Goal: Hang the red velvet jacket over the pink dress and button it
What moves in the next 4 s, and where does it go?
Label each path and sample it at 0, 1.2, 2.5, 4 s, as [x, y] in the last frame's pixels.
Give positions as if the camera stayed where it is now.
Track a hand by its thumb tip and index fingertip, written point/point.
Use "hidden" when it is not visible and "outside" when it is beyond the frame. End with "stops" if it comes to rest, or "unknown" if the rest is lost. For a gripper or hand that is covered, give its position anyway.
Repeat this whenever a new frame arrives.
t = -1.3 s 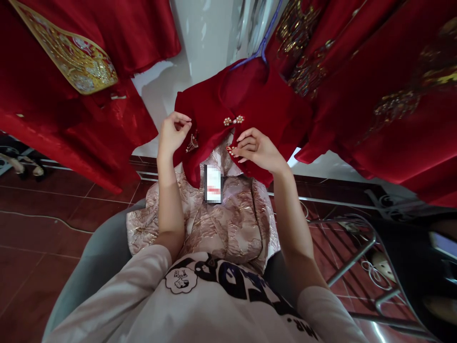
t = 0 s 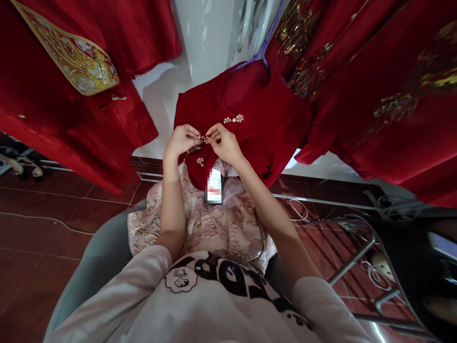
left hand: [200, 143]/[198, 136] [201, 157]/[201, 152] [205, 165]/[206, 163] [209, 167]/[207, 165]
right hand: [210, 139]/[208, 136] [218, 142]/[216, 142] [226, 167]/[229, 167] [208, 159]/[215, 161]

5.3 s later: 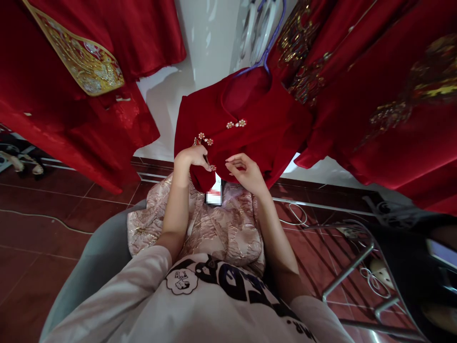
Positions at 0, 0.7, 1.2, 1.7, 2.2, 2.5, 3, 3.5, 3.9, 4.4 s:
left hand: [210, 173]/[202, 162] [211, 166]/[205, 161] [211, 165]/[206, 159] [211, 168]/[205, 160] [209, 167]/[203, 159] [207, 164]/[203, 160] [211, 133]/[206, 138] [209, 138]/[207, 142] stops
right hand: [225, 164]/[228, 162] [219, 169]/[219, 166] [216, 170]/[216, 165] [215, 169]/[216, 164] [214, 170]/[215, 165] [212, 172]/[213, 166] stops

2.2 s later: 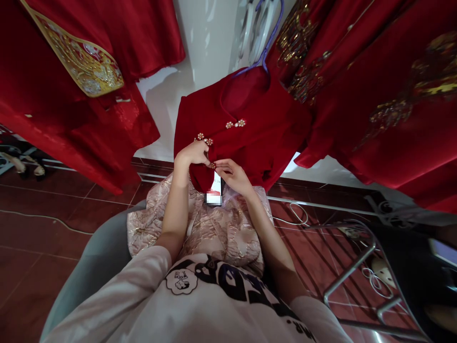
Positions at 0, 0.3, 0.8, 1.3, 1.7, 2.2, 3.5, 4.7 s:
red velvet jacket: [241, 127] [242, 126] [242, 126] [242, 126] [243, 126] [242, 126] [243, 126] [244, 137]
left hand: [209, 167]/[202, 159] [207, 164]/[203, 160] [210, 133]/[206, 138] [209, 139]/[207, 142] [213, 139]/[206, 145] [211, 139]/[206, 142] [212, 139]/[205, 146] [240, 124]/[236, 127]
right hand: [214, 171]/[215, 165] [212, 172]/[213, 166] [214, 169]/[214, 165] [213, 170]/[213, 166] [214, 170]/[213, 167] [214, 171]/[212, 168] [214, 171]/[212, 169] [236, 96]/[237, 85]

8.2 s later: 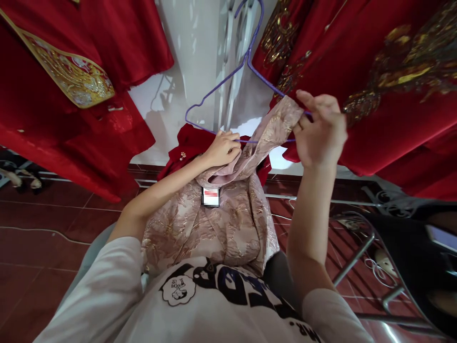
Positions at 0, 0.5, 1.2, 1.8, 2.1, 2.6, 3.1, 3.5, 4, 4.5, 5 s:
red velvet jacket: [191, 145] [191, 145] [191, 145] [191, 145] [179, 160] [179, 156] [169, 139] [208, 112] [212, 120] [225, 116] [233, 120]
pink brocade dress: [210, 213] [210, 214] [207, 212] [208, 211] [208, 211] [208, 211] [210, 209] [210, 212] [207, 223] stops
purple wire hanger: [245, 84] [246, 86] [248, 87] [248, 85] [244, 83] [244, 83] [244, 80] [245, 81] [248, 62] stops
left hand: [234, 147]/[231, 156] [232, 145]/[231, 156] [167, 120]/[166, 106] [207, 90]/[213, 80] [195, 151]/[192, 151] [188, 149]/[190, 145] [170, 97]/[168, 102] [224, 50]/[222, 61] [214, 85]/[211, 93] [223, 86]/[206, 89] [224, 95]/[223, 94]
right hand: [318, 117]/[313, 109] [281, 111]/[278, 102] [282, 94]/[275, 102] [278, 98]/[271, 105] [276, 102]/[268, 106] [275, 99]/[269, 106] [274, 96]/[269, 105] [276, 102]/[267, 107] [250, 113]/[248, 111] [292, 100]/[292, 82] [308, 128]/[305, 124]

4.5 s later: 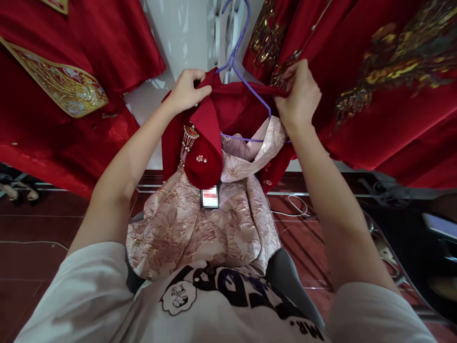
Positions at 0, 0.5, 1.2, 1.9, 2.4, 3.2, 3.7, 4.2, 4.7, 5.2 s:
red velvet jacket: [218, 119] [226, 123] [227, 126] [229, 127] [229, 128] [228, 128] [229, 133] [230, 133] [228, 131] [226, 130]
left hand: [215, 89]/[198, 93] [216, 97]/[216, 97] [221, 121]/[228, 115] [215, 136]/[213, 132] [218, 144]/[220, 140] [224, 141]/[227, 139] [230, 142]/[233, 153] [217, 170]/[215, 170] [198, 155]/[197, 151] [198, 155]/[200, 150]
right hand: [284, 99]/[281, 81] [301, 126]/[297, 122] [224, 112]/[226, 122] [216, 136]/[217, 131] [220, 132]/[220, 127] [223, 141]/[228, 125] [241, 157]/[243, 146] [216, 170]/[222, 161] [211, 161]/[214, 157] [203, 150]/[204, 146]

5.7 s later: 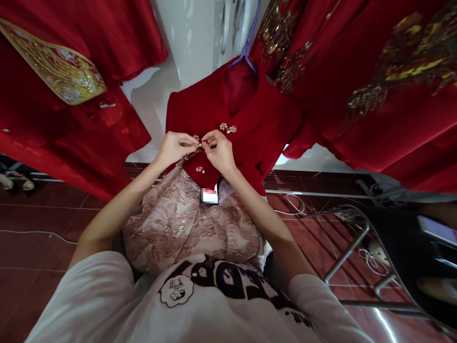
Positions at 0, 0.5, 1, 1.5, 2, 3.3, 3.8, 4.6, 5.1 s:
left hand: [198, 147]/[198, 145] [202, 172]/[205, 172] [203, 166]/[204, 169] [201, 169]/[203, 169] [204, 175]/[201, 172] [199, 171]/[199, 165] [201, 178]/[202, 173] [208, 164]/[205, 166] [203, 142]/[201, 143]
right hand: [204, 143]/[204, 141] [234, 172]/[231, 172] [222, 179]/[227, 174] [223, 183]/[225, 171] [210, 172]/[212, 167] [219, 159]/[219, 157] [211, 174]/[213, 168] [212, 169]/[219, 166] [212, 180]/[219, 172]

